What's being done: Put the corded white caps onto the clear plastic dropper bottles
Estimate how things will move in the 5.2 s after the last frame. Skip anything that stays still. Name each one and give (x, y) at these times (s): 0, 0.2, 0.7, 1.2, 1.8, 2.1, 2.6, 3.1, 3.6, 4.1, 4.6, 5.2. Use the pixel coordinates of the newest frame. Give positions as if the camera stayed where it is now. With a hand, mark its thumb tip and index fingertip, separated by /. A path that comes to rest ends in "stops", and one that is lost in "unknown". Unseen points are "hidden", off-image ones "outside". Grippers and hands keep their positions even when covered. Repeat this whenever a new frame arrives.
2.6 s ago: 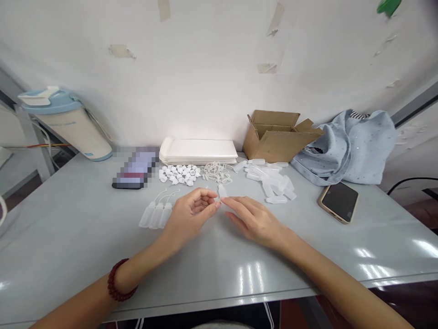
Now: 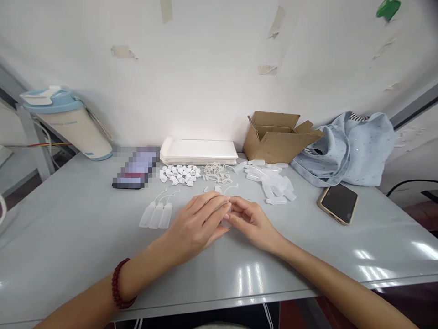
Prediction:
clear plastic dropper bottle: (226, 217) (221, 219) (177, 222) (173, 219) (173, 218) hidden hidden hidden hidden hidden hidden (166, 217)
clear plastic dropper bottle: (218, 189) (218, 189) (218, 189) (218, 189) (216, 193) (219, 193) (233, 191) (227, 195) (228, 197) (228, 196) (224, 202) (224, 206)
corded white cap: hidden hidden hidden hidden hidden hidden hidden (206, 193) (208, 193) (210, 194) (216, 196) (219, 196)
left hand: (226, 222)/(233, 208) (221, 224)/(228, 209) (179, 230)/(185, 211) (174, 228)/(180, 210) (174, 227)/(179, 207) (190, 203)/(195, 194) (201, 193)/(204, 198) (201, 195)/(204, 203) (195, 202)/(204, 208) (209, 199)/(210, 198) (217, 196)/(218, 195) (217, 196)/(221, 204)
right hand: (224, 216)/(215, 203) (223, 218)/(215, 205) (225, 215)/(219, 213) (222, 213)/(217, 198) (215, 214)/(212, 200) (221, 207)/(218, 199) (236, 197)/(236, 200) (234, 201)/(233, 203) (234, 202)/(233, 204) (234, 200)/(234, 198) (228, 206)/(227, 198) (225, 213)/(221, 195)

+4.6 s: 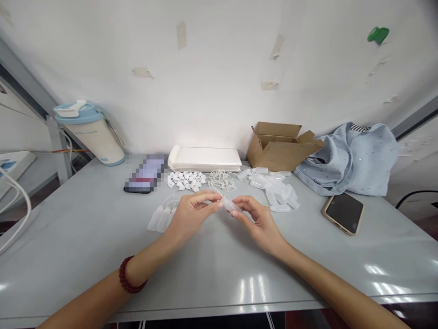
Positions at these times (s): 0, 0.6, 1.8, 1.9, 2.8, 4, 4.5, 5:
clear plastic dropper bottle: (231, 207) (230, 210) (232, 215) (231, 213) (230, 221) (188, 221) (187, 223) hidden
corded white cap: (222, 201) (224, 202) (227, 208) (227, 206) (230, 210) hidden hidden hidden
left hand: (223, 202)/(224, 201) (223, 201)/(226, 209) (229, 209)/(232, 209) (228, 209)/(231, 201) (231, 225)/(235, 213) (185, 228)/(196, 217) (183, 231)/(196, 218) (206, 215)/(209, 202)
right hand: (233, 211)/(232, 204) (230, 219)/(226, 201) (228, 225)/(228, 204) (230, 222)/(229, 201) (229, 217)/(224, 207) (232, 208)/(229, 212) (233, 208)/(230, 213) (243, 203)/(240, 205)

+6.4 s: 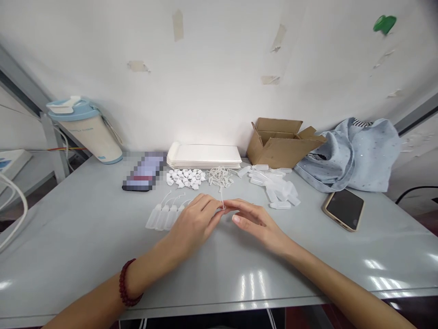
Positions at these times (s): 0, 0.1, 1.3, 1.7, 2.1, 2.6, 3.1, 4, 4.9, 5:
clear plastic dropper bottle: hidden (234, 211) (232, 211) (231, 214) (234, 215) (234, 218) (233, 221) (218, 217) (195, 222) (195, 221)
left hand: (222, 211)/(224, 212) (219, 210)/(222, 215) (222, 210)/(225, 211) (225, 208)/(228, 213) (225, 211)/(228, 211) (231, 213)/(232, 218) (220, 207)/(226, 209) (218, 223)/(224, 208) (195, 229)/(203, 216) (195, 229)/(204, 216)
right hand: (231, 217)/(220, 205) (233, 214)/(222, 208) (237, 218)/(232, 208) (233, 223)/(229, 211) (235, 221)/(229, 208) (232, 226)/(229, 212) (231, 224)/(227, 209) (228, 222)/(222, 209) (231, 214)/(227, 209) (230, 214)/(227, 210)

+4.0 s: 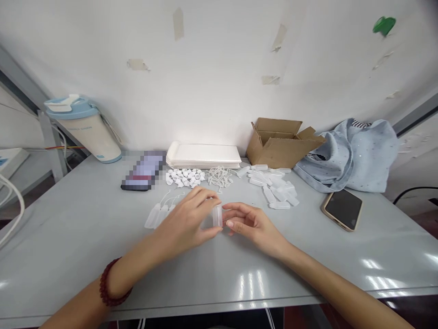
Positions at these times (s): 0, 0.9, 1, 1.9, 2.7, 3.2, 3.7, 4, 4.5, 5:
clear plastic dropper bottle: (217, 217) (195, 221) (194, 221) (196, 222) (196, 222) (196, 222) hidden hidden hidden hidden
corded white cap: (218, 204) hidden hidden (198, 210) (198, 210) (198, 210) hidden hidden hidden hidden
clear plastic dropper bottle: hidden hidden hidden (274, 201) (270, 197) (262, 196) (234, 221) (236, 216) (237, 219) (237, 224)
corded white cap: hidden hidden hidden hidden (216, 169) (210, 188) (227, 209) (230, 209) (235, 205) (234, 210)
left hand: (217, 223)/(223, 208) (194, 228)/(202, 215) (194, 229)/(203, 215) (204, 183)/(210, 191) (222, 167)/(218, 169) (214, 189)/(210, 189) (225, 208)/(229, 211) (223, 209)/(230, 211) (223, 216)/(237, 212) (229, 212)/(232, 216)
right hand: (227, 222)/(221, 209) (230, 214)/(226, 209) (230, 214)/(226, 209) (275, 208)/(266, 200) (280, 201)/(271, 201) (263, 200)/(256, 195) (235, 229)/(231, 208) (238, 222)/(235, 203) (237, 218)/(234, 203) (237, 223)/(234, 209)

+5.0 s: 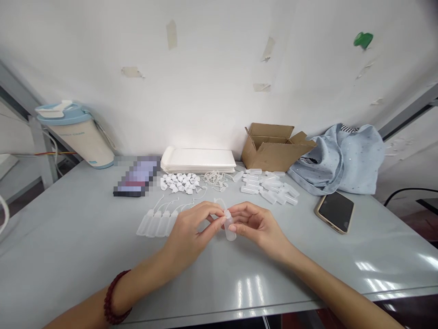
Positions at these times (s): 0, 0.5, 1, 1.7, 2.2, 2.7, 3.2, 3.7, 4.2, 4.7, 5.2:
clear plastic dropper bottle: (230, 229) (229, 232) (224, 231) (228, 229) (211, 220) (200, 227) stops
corded white cap: (227, 215) (226, 218) (224, 216) (228, 215) (210, 208) (207, 210) (203, 213) (200, 215) (200, 215) (200, 215) hidden
clear plastic dropper bottle: (249, 190) (249, 190) (249, 190) (249, 190) (249, 190) (249, 190) (249, 190) (249, 190) (249, 190) (249, 194) (230, 208)
corded white cap: hidden hidden hidden hidden hidden hidden hidden hidden hidden (202, 191) (216, 205)
left hand: (222, 217)/(226, 221) (226, 218)/(226, 225) (223, 218)/(220, 223) (233, 239)/(234, 216) (211, 232)/(216, 211) (198, 236)/(204, 223) (194, 235)/(205, 223) (205, 225)/(207, 213) (201, 202)/(204, 198) (197, 193)/(205, 193) (215, 209)/(218, 206)
right hand: (230, 228)/(227, 215) (229, 231)/(227, 217) (224, 234)/(221, 218) (227, 227)/(219, 215) (228, 218)/(221, 211) (229, 212)/(226, 211) (229, 212)/(226, 210) (232, 208)/(228, 207) (252, 194)/(245, 190) (251, 197)/(245, 192) (237, 211)/(241, 213)

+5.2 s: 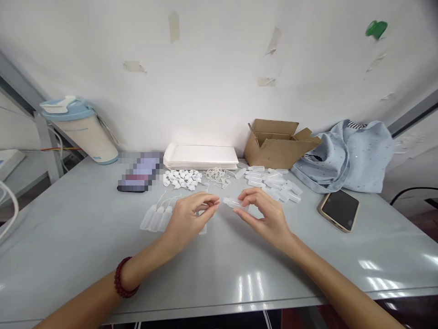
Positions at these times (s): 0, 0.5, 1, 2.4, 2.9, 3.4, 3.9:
clear plastic dropper bottle: (233, 204) (232, 209) (230, 209) (230, 219) (211, 223) (210, 224) (208, 227)
corded white cap: (218, 201) (222, 206) (228, 201) (229, 206) (212, 211) hidden hidden
left hand: (218, 205)/(220, 203) (220, 208)/(226, 207) (221, 214)/(232, 205) (229, 226)/(234, 208) (213, 233)/(217, 220) (210, 231)/(215, 223) (203, 234)/(213, 226)
right hand: (239, 208)/(243, 210) (234, 215)/(237, 214) (232, 217)/(228, 198) (233, 213)/(222, 204) (225, 223)/(215, 216) (222, 234)/(211, 219) (221, 238)/(210, 222)

